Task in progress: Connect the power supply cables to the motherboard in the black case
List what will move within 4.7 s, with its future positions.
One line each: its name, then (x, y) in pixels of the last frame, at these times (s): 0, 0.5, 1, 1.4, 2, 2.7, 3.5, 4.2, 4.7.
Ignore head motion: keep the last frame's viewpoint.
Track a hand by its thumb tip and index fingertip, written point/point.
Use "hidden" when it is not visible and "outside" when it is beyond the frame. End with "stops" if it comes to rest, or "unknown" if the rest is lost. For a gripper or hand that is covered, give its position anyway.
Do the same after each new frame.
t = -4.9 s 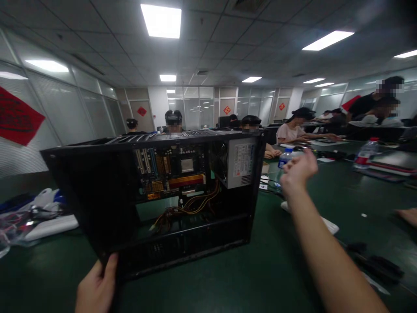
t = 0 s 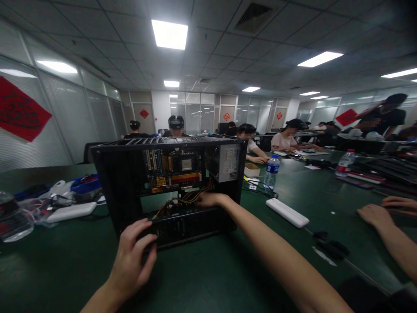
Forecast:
multicolored power supply cable bundle: (189, 199) (193, 195) (196, 187) (200, 185) (197, 182) (194, 188) (198, 186) (203, 194) (202, 197)
left hand: (150, 245)/(154, 236) (189, 199)/(189, 201) (195, 179)/(193, 191) (194, 176)/(197, 184) (190, 175)/(196, 180) (192, 182)/(192, 170) (192, 181)/(192, 171) (196, 203)/(198, 173) (193, 200)/(198, 174)
right hand: (198, 207)/(198, 208) (196, 178)/(200, 188) (196, 172)/(198, 184) (197, 173)/(194, 170) (194, 172)/(187, 164) (190, 177)/(180, 167) (197, 175)/(193, 162) (197, 188)/(188, 178) (196, 186)/(187, 176)

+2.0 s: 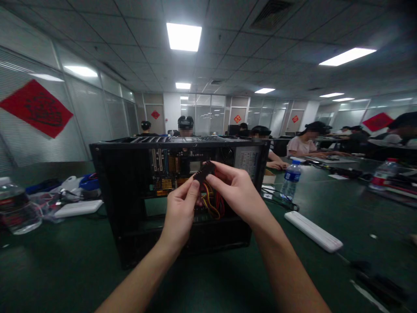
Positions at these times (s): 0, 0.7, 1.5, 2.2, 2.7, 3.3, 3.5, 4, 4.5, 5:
multicolored power supply cable bundle: (208, 190) (205, 196) (209, 194) (215, 205) (214, 208) (205, 207) (202, 207) (200, 199) (198, 193) (192, 203)
left hand: (200, 181)/(207, 186) (202, 189)/(202, 174) (202, 187)/(202, 175) (205, 214)/(210, 179) (202, 210)/(210, 179) (200, 214)/(204, 178) (199, 214)/(200, 180) (199, 207)/(197, 170) (196, 186)/(197, 193) (191, 197)/(190, 207)
right hand: (205, 177)/(197, 167) (200, 184)/(189, 170) (209, 181)/(203, 165) (209, 197)/(197, 183) (207, 194)/(196, 180) (198, 200)/(183, 186) (195, 210)/(181, 189) (195, 198)/(188, 169) (195, 173)/(200, 158) (197, 190)/(200, 184)

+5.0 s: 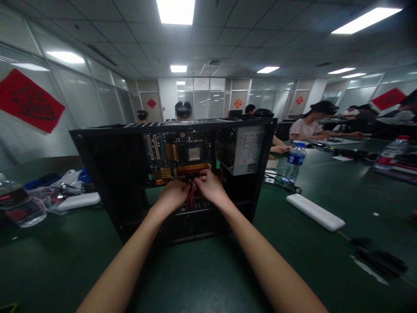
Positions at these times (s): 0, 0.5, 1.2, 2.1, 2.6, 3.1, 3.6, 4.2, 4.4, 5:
left hand: (190, 184)/(189, 194) (191, 186)/(191, 194) (191, 185)/(191, 195) (191, 184)/(190, 192) (192, 182)/(189, 186) (190, 179)/(186, 187) (187, 180)/(186, 185) stops
right hand: (196, 178)/(199, 172) (200, 181)/(203, 175) (199, 181)/(201, 176) (198, 182)/(197, 184) (197, 182)/(196, 179) (197, 183)/(196, 179) (198, 182)/(194, 179) (202, 182)/(197, 187) stops

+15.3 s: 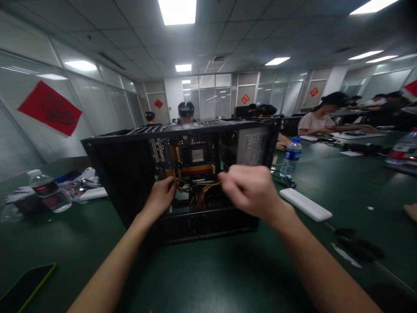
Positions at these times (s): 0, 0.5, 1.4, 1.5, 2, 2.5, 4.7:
multicolored power supply cable bundle: (192, 190) (191, 193) (188, 197) (189, 198) (193, 193) (191, 189) (197, 178)
left hand: (178, 182)/(178, 188) (181, 194)/(187, 191) unknown
right hand: (221, 177)/(234, 193) (198, 198)/(198, 203) (192, 208)/(193, 206) (195, 206)/(196, 206) (196, 195)/(198, 196) (191, 180)/(194, 183) unknown

